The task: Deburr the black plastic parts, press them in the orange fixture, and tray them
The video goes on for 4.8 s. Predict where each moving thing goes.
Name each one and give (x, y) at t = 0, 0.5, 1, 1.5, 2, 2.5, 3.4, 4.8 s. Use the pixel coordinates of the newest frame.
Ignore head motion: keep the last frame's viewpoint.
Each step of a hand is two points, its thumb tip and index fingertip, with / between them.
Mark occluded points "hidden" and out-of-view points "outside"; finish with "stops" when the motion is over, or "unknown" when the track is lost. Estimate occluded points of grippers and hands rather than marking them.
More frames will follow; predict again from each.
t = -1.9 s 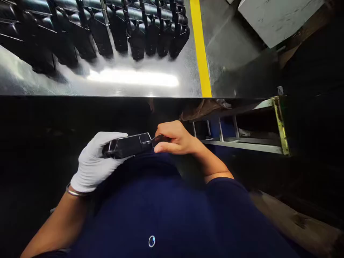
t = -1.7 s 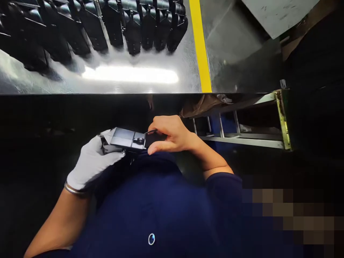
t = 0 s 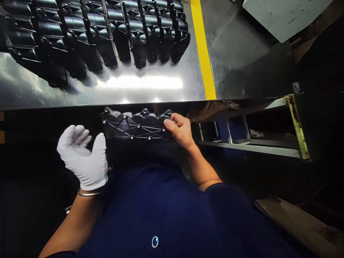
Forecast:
black scalloped plastic part: (137, 125) (119, 137) (122, 139) (125, 142) (121, 141) (115, 141) (125, 144) (59, 156)
thin deburring knife: (158, 134) (158, 131) (154, 136) (157, 134) (153, 136) (157, 150) (165, 141) (149, 133)
left hand: (113, 138)/(88, 123) (120, 138)/(120, 128) (122, 140)/(123, 130) (124, 144)/(123, 137) (123, 144)/(122, 140) (128, 159)/(130, 144) (128, 146)/(135, 134) (105, 151)/(97, 135)
right hand: (160, 122)/(161, 126) (154, 123)/(145, 123) (148, 137)/(148, 134) (154, 130)/(152, 131) (148, 137)/(147, 136) (153, 182)/(152, 158) (146, 166)/(163, 151) (135, 134)/(126, 124)

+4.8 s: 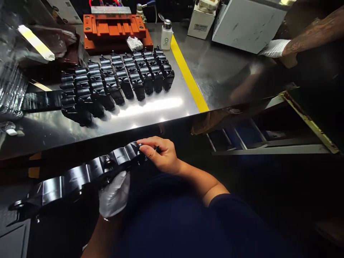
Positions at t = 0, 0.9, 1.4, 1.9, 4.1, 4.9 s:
black scalloped plastic part: (89, 176) (110, 158) (127, 170) (134, 160) (125, 161) (130, 164)
thin deburring knife: (152, 149) (157, 159) (165, 155) (172, 142) (168, 152) (158, 162)
left hand: (120, 169)/(114, 157) (117, 165)/(122, 157) (127, 163)/(148, 155) (125, 162)/(129, 171) (136, 176)/(132, 159) (134, 167)/(127, 174)
right hand: (141, 150)/(134, 145) (141, 167)/(136, 158) (164, 133)/(164, 138) (158, 151)/(156, 137) (165, 152)/(162, 156) (148, 180)/(160, 164)

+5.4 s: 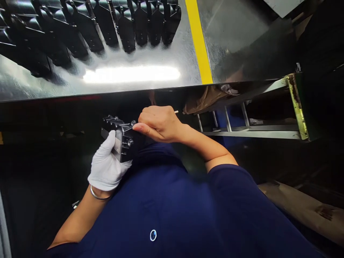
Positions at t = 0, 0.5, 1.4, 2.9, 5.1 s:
black scalloped plastic part: (121, 138) (128, 142) (119, 128) hidden (99, 129)
thin deburring knife: (152, 121) (162, 111) (153, 115) (150, 128) (151, 121)
left hand: (113, 134)/(116, 128) (116, 137)/(121, 129) (111, 131)/(108, 121) unknown
right hand: (134, 125)/(142, 125) (141, 127)/(153, 124) (145, 112)/(137, 121) (142, 129)/(139, 130) (148, 121)/(140, 127)

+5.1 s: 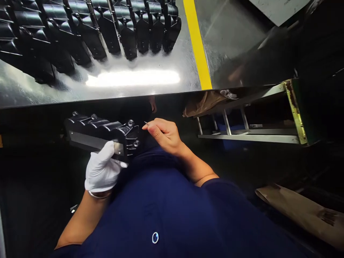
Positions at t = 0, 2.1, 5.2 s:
thin deburring knife: (153, 128) (159, 131) (160, 116)
right hand: (150, 129)/(142, 133) (143, 131)/(145, 135) (145, 121)/(145, 120)

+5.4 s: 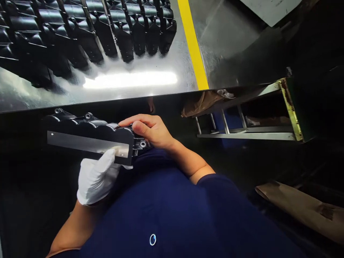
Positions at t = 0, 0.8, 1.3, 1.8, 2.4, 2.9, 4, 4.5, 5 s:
black scalloped plastic part: (94, 138) (111, 144) (104, 142) (105, 141) (106, 140) (121, 144) (129, 144) (131, 137) (131, 163)
thin deburring knife: (154, 121) (148, 133) (149, 127) (157, 129) (159, 144) (167, 128) (160, 136) (158, 134) (150, 130)
left hand: (116, 148)/(120, 150) (124, 152)/(128, 156) (118, 146)/(123, 151) unknown
right hand: (130, 123)/(120, 128) (138, 132)/(127, 130) (148, 118)/(138, 126) (142, 130)/(146, 135) (146, 150)/(159, 147) (149, 164)/(157, 143) (150, 166)/(139, 145) (130, 152)/(130, 123) (140, 135)/(136, 127)

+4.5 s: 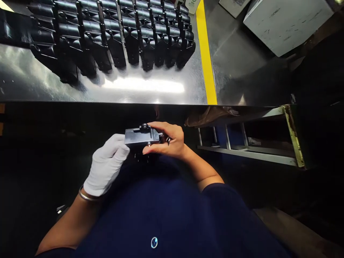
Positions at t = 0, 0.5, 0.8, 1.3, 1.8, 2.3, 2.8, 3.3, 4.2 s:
black scalloped plastic part: (142, 140) (138, 165) (136, 168) (136, 167) (137, 167) (136, 165) (141, 160) (140, 162) (139, 162)
thin deburring knife: (168, 140) (161, 136) (158, 145) (158, 154) (158, 153) (164, 149) (161, 147) (157, 150) (156, 152)
left hand: (130, 144)/(132, 140) (137, 146)/(135, 153) (138, 148)/(136, 157) (136, 147)/(136, 153) (137, 148)/(138, 152) (134, 147)/(134, 151) (136, 144)/(136, 148) (135, 147)/(136, 150) (134, 144)/(133, 149)
right hand: (139, 154)/(143, 126) (151, 139)/(148, 131) (150, 147)/(143, 148) (153, 155)/(143, 147) (153, 155)/(142, 150) (159, 136)/(151, 137) (158, 146)/(155, 149) (152, 150)/(148, 154) (153, 153)/(150, 156)

